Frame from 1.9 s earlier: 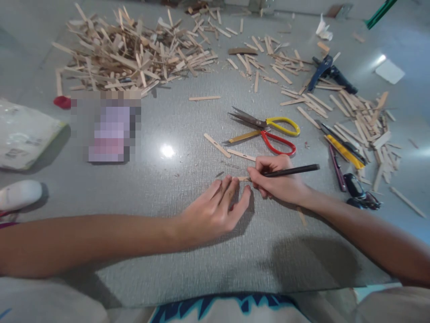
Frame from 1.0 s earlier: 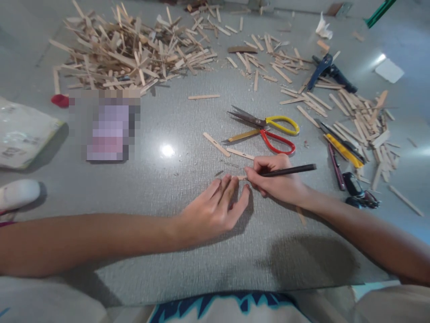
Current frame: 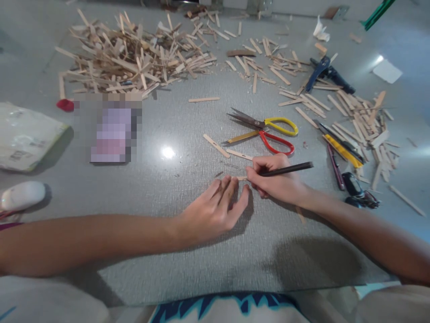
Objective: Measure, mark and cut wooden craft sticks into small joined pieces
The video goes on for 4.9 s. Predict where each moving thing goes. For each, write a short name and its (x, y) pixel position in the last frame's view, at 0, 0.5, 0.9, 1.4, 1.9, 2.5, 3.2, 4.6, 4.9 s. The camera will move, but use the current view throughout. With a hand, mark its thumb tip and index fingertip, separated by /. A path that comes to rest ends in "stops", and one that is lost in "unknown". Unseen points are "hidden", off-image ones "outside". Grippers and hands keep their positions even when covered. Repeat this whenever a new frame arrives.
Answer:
right hand: (245, 171)/(260, 184) (241, 172)/(260, 183) (242, 172)/(259, 183) (242, 172)/(259, 184) (242, 171)/(259, 183) (241, 172)/(261, 184) (236, 170)/(257, 183) (232, 169)/(255, 181) (231, 170)/(255, 182)

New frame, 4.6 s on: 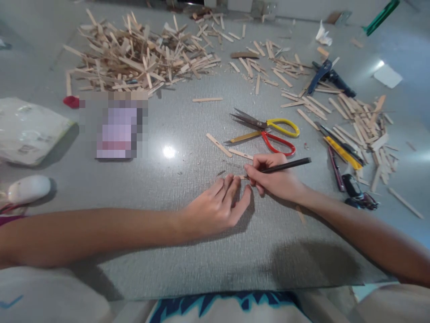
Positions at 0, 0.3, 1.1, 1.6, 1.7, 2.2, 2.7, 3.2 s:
right hand: (234, 168)/(256, 181) (233, 169)/(256, 181) (237, 169)/(260, 181) (239, 169)/(259, 181) (238, 169)/(258, 181) (237, 169)/(256, 182) (240, 170)/(258, 184) (243, 159)/(260, 175)

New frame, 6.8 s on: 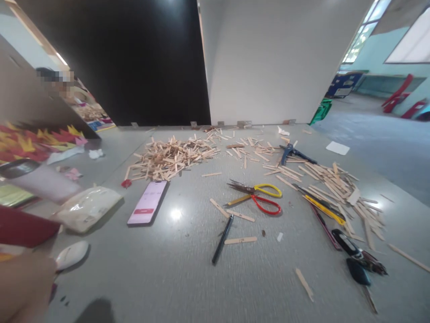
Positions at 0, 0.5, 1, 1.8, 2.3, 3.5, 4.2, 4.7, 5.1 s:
yellow and black pencil: (237, 200) (237, 200) (237, 200) (236, 202) (261, 172) (273, 214) (275, 228) (272, 232) (269, 234)

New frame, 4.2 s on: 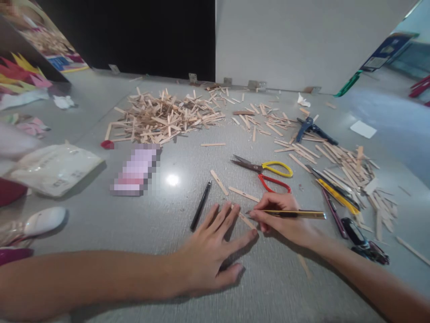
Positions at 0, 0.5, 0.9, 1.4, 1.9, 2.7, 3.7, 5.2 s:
yellow and black pencil: (289, 214) (284, 218) (280, 219) (281, 229) (282, 232) (286, 237) (290, 227) (284, 237)
left hand: (236, 267)/(258, 233) (235, 268)/(259, 238) (236, 267)/(259, 237) (234, 264)/(239, 235) (236, 264)/(234, 231) (236, 265)/(234, 232) (233, 263)/(235, 238) (234, 263)/(236, 234)
right hand: (245, 212)/(256, 218) (247, 208)/(257, 224) (245, 208)/(258, 226) (248, 212)/(258, 229) (249, 215)/(257, 232) (253, 217)/(261, 235) (257, 206)/(259, 229) (253, 219)/(259, 235)

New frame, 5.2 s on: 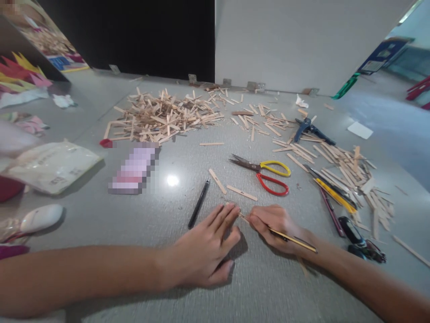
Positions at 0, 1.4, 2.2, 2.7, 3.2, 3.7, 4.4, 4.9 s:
yellow and black pencil: (281, 235) (282, 228) (280, 235) (283, 237) (287, 233) (295, 225) (287, 223) (287, 225)
left hand: (231, 263)/(234, 233) (230, 262)/(238, 235) (230, 265)/(241, 235) (232, 265)/(243, 227) (231, 263)/(240, 225) (228, 265)/(243, 231) (231, 269)/(245, 230) (229, 272)/(250, 231)
right hand: (250, 218)/(256, 234) (251, 210)/(257, 230) (249, 219)/(254, 233) (253, 220)/(258, 235) (255, 219)/(263, 236) (264, 205)/(260, 224) (250, 211)/(256, 224) (252, 213)/(256, 227)

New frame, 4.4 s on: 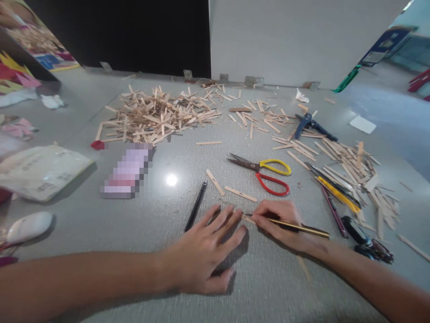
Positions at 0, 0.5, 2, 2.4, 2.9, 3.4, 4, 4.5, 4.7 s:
yellow and black pencil: (288, 225) (288, 227) (290, 236) (292, 237) (291, 226) (292, 227) (272, 223) (269, 222) (267, 228)
marked wooden craft stick: (247, 220) (249, 224) (248, 222) (247, 222) (248, 221) (245, 222) (244, 231) (237, 209) (238, 208)
left hand: (231, 272)/(245, 232) (229, 276)/(250, 233) (234, 307)/(263, 244) (229, 304)/(258, 232) (234, 306)/(264, 243) (228, 248)/(256, 228) (212, 231)/(244, 223) (222, 226)/(271, 241) (222, 224)/(276, 246)
right hand: (250, 213)/(256, 226) (252, 216)/(256, 230) (257, 218)/(265, 236) (258, 221)/(267, 239) (261, 209)/(259, 233) (257, 202)/(253, 206) (260, 199)/(246, 195) (257, 200)/(244, 197) (257, 201)/(239, 193)

